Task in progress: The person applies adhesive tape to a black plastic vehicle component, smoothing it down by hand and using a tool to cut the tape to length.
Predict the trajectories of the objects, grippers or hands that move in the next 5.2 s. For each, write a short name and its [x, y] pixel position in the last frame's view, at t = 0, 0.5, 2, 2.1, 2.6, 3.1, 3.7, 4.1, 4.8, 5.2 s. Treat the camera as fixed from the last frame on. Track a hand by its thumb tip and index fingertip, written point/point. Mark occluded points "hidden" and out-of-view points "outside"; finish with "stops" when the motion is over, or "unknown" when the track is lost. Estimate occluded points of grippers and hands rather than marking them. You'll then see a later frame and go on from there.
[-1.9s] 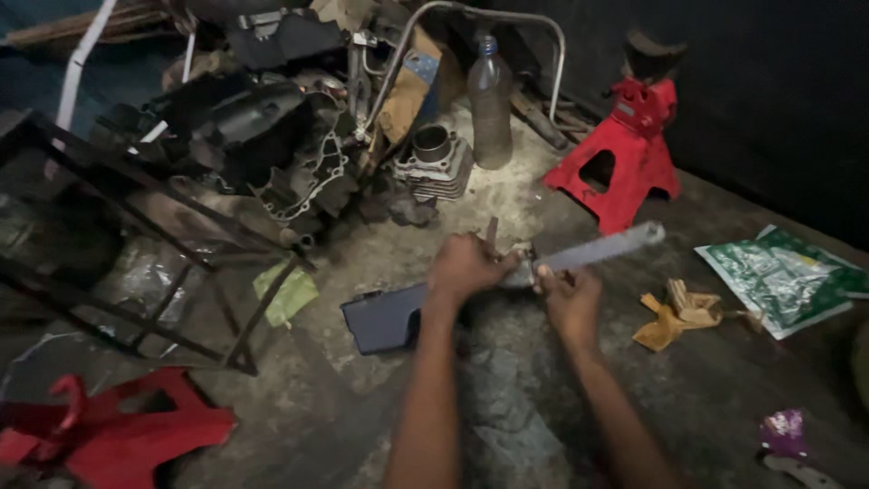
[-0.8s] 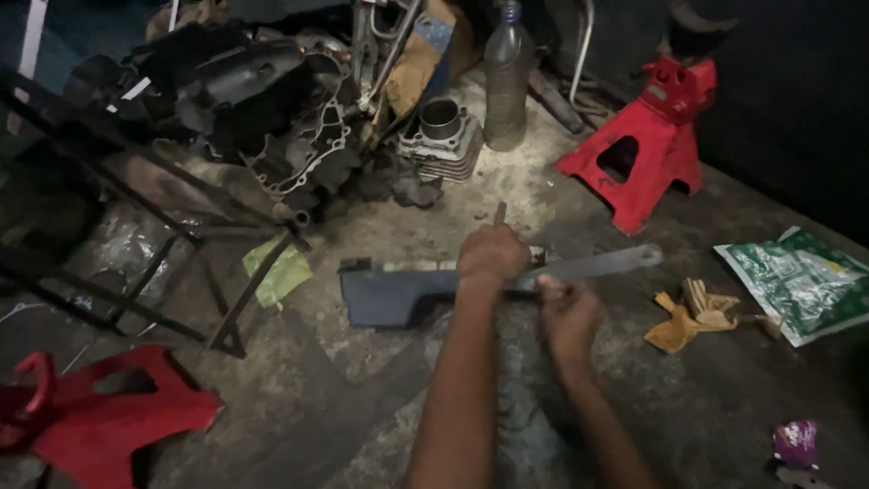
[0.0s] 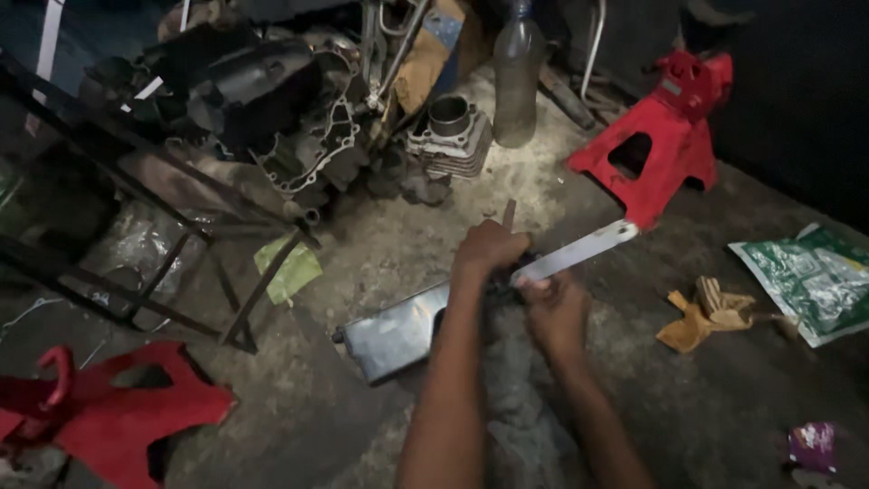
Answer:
black plastic vehicle cover: [428, 321] [427, 324] [426, 314] [424, 317] [426, 314] [428, 318] [519, 251] [492, 241] [500, 238] [502, 243]
hacksaw blade: [576, 253] [557, 271] [576, 240] [571, 237] [572, 236] [566, 263] outside [728, 205] [682, 227] [669, 209]
left hand: [526, 241]/[507, 203] [537, 241]/[517, 248] [508, 206]/[516, 237] [513, 215]/[516, 235] [513, 206]/[517, 235] [524, 215]/[530, 244] [500, 173]/[496, 189] [442, 171]/[429, 225] [457, 187]/[457, 202] [466, 189]/[465, 202]
right hand: [523, 281]/[533, 273] [510, 286]/[521, 293] [516, 256]/[520, 248] [512, 251]/[522, 243] [516, 251]/[521, 243] [524, 261]/[525, 262] [683, 233]/[675, 222] [576, 188]/[571, 192] [563, 215]/[575, 186] [574, 213]/[582, 213]

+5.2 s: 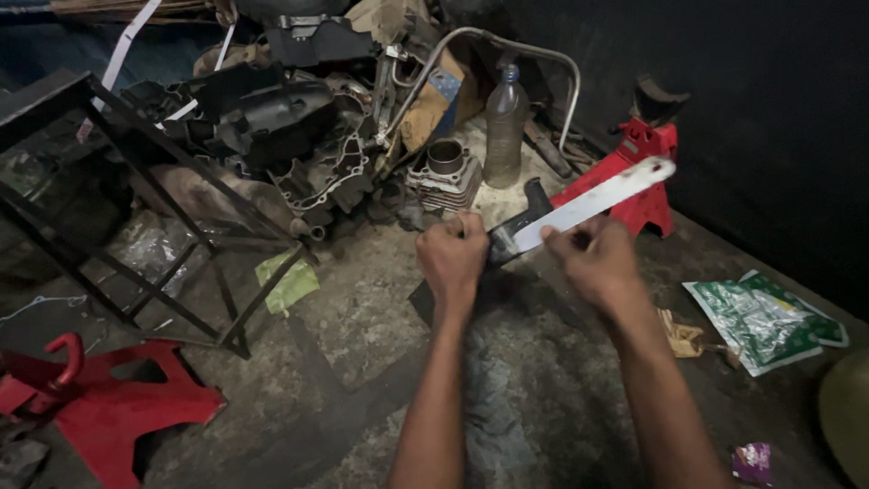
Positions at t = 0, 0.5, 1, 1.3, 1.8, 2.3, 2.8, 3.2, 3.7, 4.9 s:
black plastic vehicle cover: [492, 254] [494, 249] [495, 252] [489, 246] [397, 324] [399, 321] [420, 353] [387, 376] [424, 352] [396, 329]
hacksaw blade: [593, 202] [590, 217] [607, 205] [581, 325] [534, 350] stops
grey cloth rag: [497, 407] [497, 407] [497, 407] [497, 407] [497, 407] [496, 310] [524, 306] [504, 341] [542, 328] [505, 303]
left hand: [465, 209]/[463, 222] [469, 205]/[464, 225] [473, 208]/[471, 226] [460, 204]/[460, 218] [472, 252]/[452, 264] [477, 274]/[467, 273] [450, 290]/[436, 293] [481, 360]/[448, 349] [483, 315]/[465, 303] [494, 266]/[458, 287]
right hand: [547, 231]/[553, 233] [543, 245]/[549, 232] [556, 233]/[567, 236] [557, 342]/[554, 360] [481, 391]/[483, 365] [494, 310]/[509, 296] [513, 314]/[535, 304] [494, 326]/[514, 326] [572, 308]/[579, 309] [470, 317]/[485, 289]

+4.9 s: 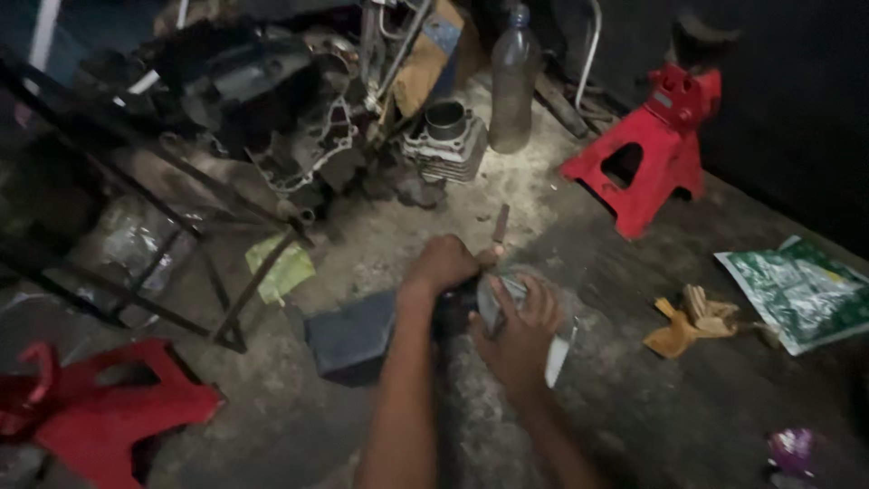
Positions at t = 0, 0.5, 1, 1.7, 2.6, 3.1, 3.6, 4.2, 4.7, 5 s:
grey cloth rag: [516, 296] [525, 312] [504, 304] [535, 327] [534, 308] [520, 305] [508, 293] [503, 298] [504, 279] [501, 283]
left hand: [503, 253]/[461, 276] [507, 265]/[460, 267] [495, 244]/[463, 269] [490, 245]/[462, 256] [488, 238]/[458, 255] [489, 238]/[458, 253] [490, 240]/[463, 254] [482, 237]/[459, 255] [481, 243]/[458, 255] [482, 245]/[462, 256]
right hand: [476, 315]/[493, 282] [464, 332]/[471, 288] [478, 334]/[472, 291] [474, 297]/[486, 264] [496, 257]/[500, 260] [472, 277]/[496, 250] [469, 309]/[473, 279] [466, 320]/[460, 282] [479, 304]/[473, 272] [468, 303]/[469, 295]

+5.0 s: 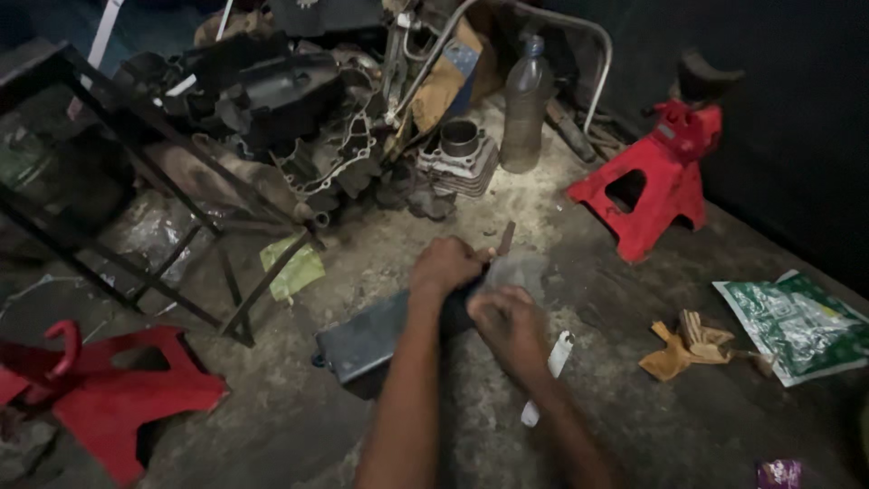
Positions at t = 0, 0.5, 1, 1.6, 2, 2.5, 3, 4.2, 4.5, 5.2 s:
black plastic vehicle cover: [401, 334] [406, 325] [398, 334] [396, 339] [417, 330] [433, 338] stops
hacksaw blade: [550, 372] [550, 372] [550, 372] [550, 372] [550, 372] [550, 372] [550, 372] [566, 374] [548, 364] [534, 313]
grey cloth rag: [516, 283] [518, 337] [519, 298] [528, 310] [522, 357] [535, 349] [547, 337] [504, 407] stops
left hand: [492, 256]/[472, 266] [494, 250]/[473, 261] [492, 253]/[466, 269] [488, 250]/[464, 267] [477, 254]/[456, 272] [481, 247]/[461, 271] [485, 244]/[464, 265] [477, 247]/[448, 257] [488, 247]/[454, 263] [506, 260]/[460, 262]
right hand: [477, 311]/[478, 303] [527, 293]/[525, 281] [489, 328]/[477, 284] [494, 322]/[485, 278] [554, 319]/[557, 312] [466, 334]/[466, 314] [477, 322]/[482, 310] [553, 377]/[574, 374] [542, 376]/[567, 373] [538, 313]/[538, 319]

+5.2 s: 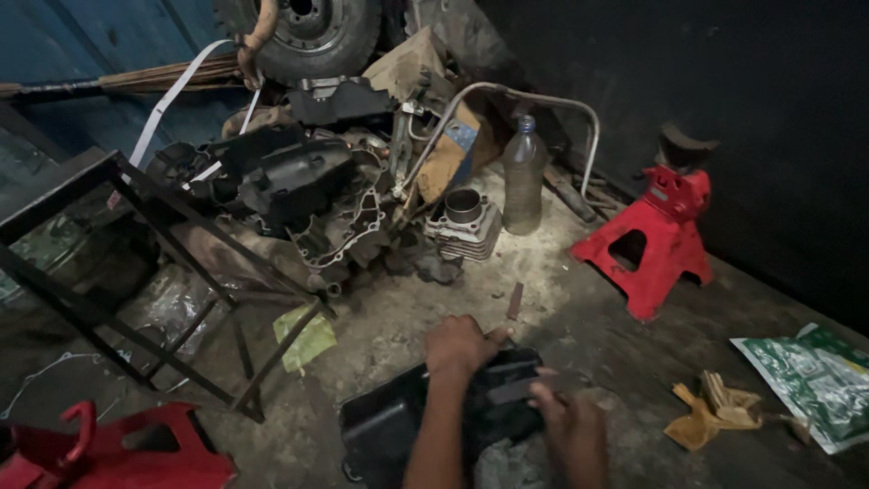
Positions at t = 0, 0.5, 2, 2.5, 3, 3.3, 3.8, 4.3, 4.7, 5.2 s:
black plastic vehicle cover: [448, 414] [449, 416] [448, 417] [450, 422] [451, 421] [453, 425] [446, 418] [422, 413] [428, 423] [428, 423]
hacksaw blade: [543, 384] [575, 385] [550, 384] [564, 398] [543, 411] [700, 430] stops
grey cloth rag: [511, 465] [511, 465] [511, 465] [511, 465] [511, 465] [511, 465] [491, 395] [511, 377] [506, 386] [504, 376]
right hand: [547, 384]/[548, 390] [564, 380]/[553, 389] [556, 383]/[554, 395] [555, 388]/[549, 397] [559, 411]/[553, 413] [523, 466]/[534, 452] [496, 394]/[498, 375] [520, 375]/[530, 357] [515, 385]/[523, 375] [493, 406]/[515, 373]

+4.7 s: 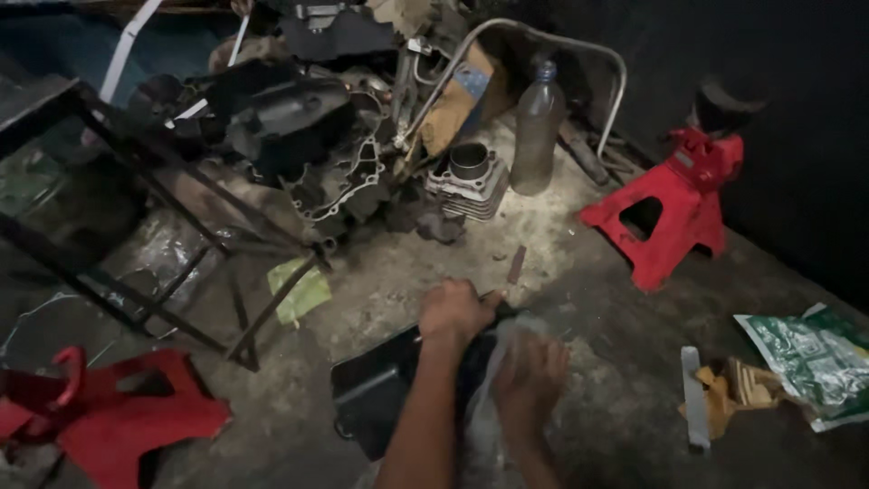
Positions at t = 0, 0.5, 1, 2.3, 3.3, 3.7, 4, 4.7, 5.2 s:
black plastic vehicle cover: [418, 380] [418, 379] [442, 382] [497, 294] [552, 307] [533, 306] [533, 305] [478, 285] [517, 293]
grey cloth rag: [505, 360] [504, 348] [502, 387] [570, 268] [673, 271] [630, 297] [594, 339] [517, 318] [506, 465]
left hand: [505, 289]/[469, 292] [505, 291]/[468, 295] [506, 298]/[470, 299] [491, 218]/[480, 245] [499, 242]/[498, 249] [480, 212]/[480, 232] [478, 209]/[475, 218] [447, 205]/[440, 241] [458, 211]/[457, 229]
right hand: [512, 346]/[521, 337] [487, 367]/[513, 334] [473, 403]/[504, 370] [536, 282]/[549, 229] [663, 245]/[663, 221] [524, 295]/[615, 226] [551, 304]/[586, 277] [495, 306]/[528, 256] [515, 399]/[516, 385]

